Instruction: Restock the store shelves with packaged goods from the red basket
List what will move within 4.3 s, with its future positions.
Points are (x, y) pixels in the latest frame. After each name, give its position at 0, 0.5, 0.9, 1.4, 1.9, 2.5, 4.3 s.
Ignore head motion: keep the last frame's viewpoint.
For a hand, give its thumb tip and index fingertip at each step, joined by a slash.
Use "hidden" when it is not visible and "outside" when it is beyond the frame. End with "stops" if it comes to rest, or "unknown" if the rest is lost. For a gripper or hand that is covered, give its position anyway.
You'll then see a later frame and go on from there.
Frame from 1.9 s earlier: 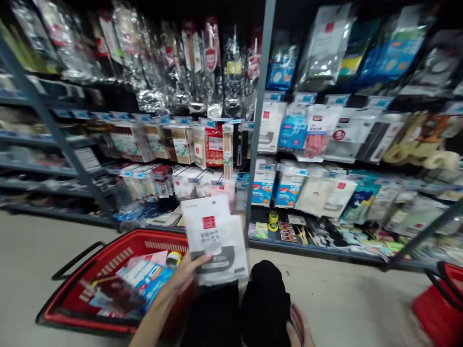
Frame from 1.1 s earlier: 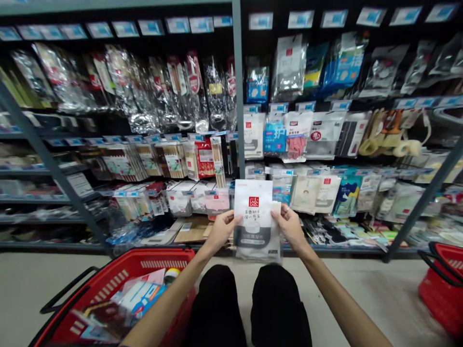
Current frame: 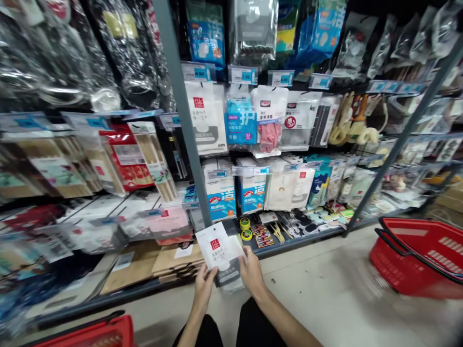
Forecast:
white steamer cloth packet: (223, 257) (223, 249) (225, 149) (216, 118) (216, 115) (211, 117) hidden
left hand: (219, 266)/(216, 261) (216, 265)/(209, 261) (213, 161)/(212, 147) (210, 135)/(203, 115) (220, 142)/(204, 118) (220, 153)/(207, 128) outside
right hand: (242, 256)/(241, 249) (241, 251)/(248, 238) (236, 154)/(245, 141) (227, 121)/(234, 106) (225, 116)/(230, 97) (221, 131)/(225, 111) unknown

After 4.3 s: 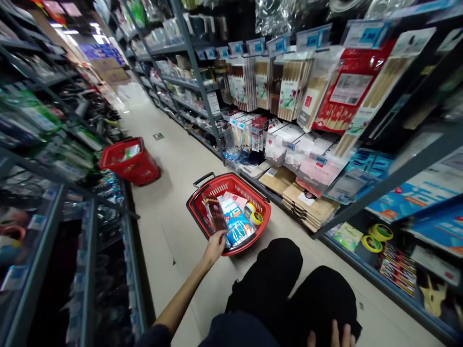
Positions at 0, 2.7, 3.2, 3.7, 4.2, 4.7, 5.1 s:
blue and white cleaning pad packet: (236, 225) (298, 328) (309, 333) (318, 337) (437, 293) (446, 237) (432, 228)
brown and gold striped packet: (216, 215) (226, 244) (226, 244) (226, 244) hidden hidden hidden
left hand: (225, 236)/(228, 234) (276, 313)/(277, 288) unknown

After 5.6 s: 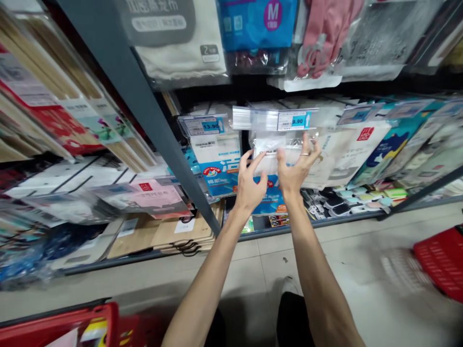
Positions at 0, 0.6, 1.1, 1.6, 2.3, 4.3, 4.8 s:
blue and white cleaning pad packet: (273, 175) (273, 165) (274, 168) (275, 169) (271, 161) stops
left hand: (262, 171)/(266, 153) (271, 157)/(275, 145) (267, 155)/(269, 142) (266, 158)/(265, 145) (259, 162)/(259, 147) outside/(117, 322) outside
right hand: (281, 149)/(304, 133) (286, 144)/(288, 130) (275, 141)/(278, 131) (270, 140)/(275, 128) (274, 154)/(283, 137) unknown

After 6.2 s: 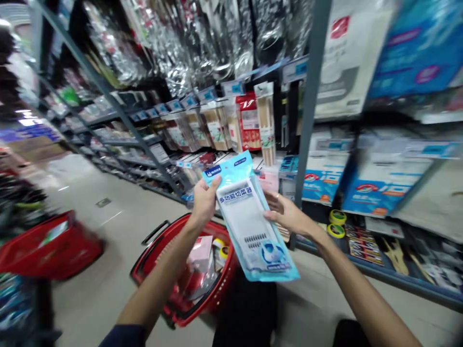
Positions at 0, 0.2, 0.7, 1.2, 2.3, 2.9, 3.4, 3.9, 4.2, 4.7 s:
light blue vegetable slicer packet: (250, 220) (293, 207) (318, 230) (320, 227) (317, 238) (287, 222) (274, 197) (279, 191) (282, 186) (284, 184)
left hand: (219, 176)/(221, 176) (254, 162)/(266, 166) (309, 213)/(303, 217) (313, 220)/(308, 218) (314, 229)/(312, 228) (278, 212)/(278, 211) (272, 187)/(272, 189) (278, 185)/(278, 191) (282, 179)/(283, 184) (284, 178)/(284, 180)
right hand: (264, 212)/(259, 194) (293, 191)/(286, 193) (321, 221)/(316, 221) (323, 226)/(324, 226) (322, 234)/(320, 232) (295, 207)/(295, 209) (278, 200)/(288, 187) (280, 203)/(282, 189) (281, 197)/(283, 182) (284, 189)/(284, 179)

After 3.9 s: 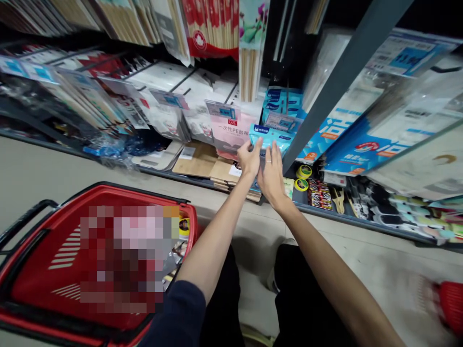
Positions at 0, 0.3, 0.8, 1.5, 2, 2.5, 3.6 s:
light blue vegetable slicer packet: (268, 149) (273, 139) (274, 137) (273, 142) (275, 136) (273, 136) (274, 140)
left hand: (263, 137)/(261, 147) (269, 128)/(269, 136) (272, 126)/(271, 129) (267, 130)/(265, 138) (273, 124)/(270, 131) (270, 124)/(269, 132) (269, 117)/(269, 127)
right hand: (263, 166)/(267, 144) (266, 157)/(271, 133) (270, 145)/(272, 128) (267, 148)/(269, 131) (269, 147)/(271, 130) (271, 147)/(272, 131) (275, 143)/(271, 142)

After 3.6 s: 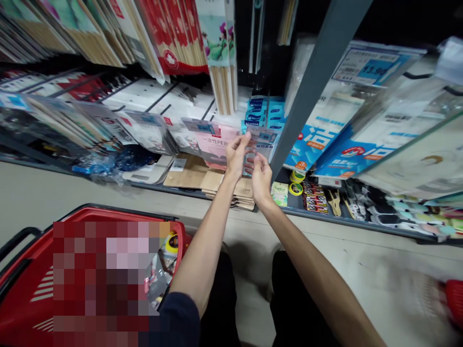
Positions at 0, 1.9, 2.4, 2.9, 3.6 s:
round yellow tin: hidden (153, 255) hidden hidden (251, 202)
left hand: (248, 131)/(250, 140) (143, 209)/(144, 216) unknown
right hand: (257, 155)/(255, 153) (275, 148)/(266, 162) (268, 152)/(259, 164) (246, 165)/(241, 176) (253, 214)/(266, 177)

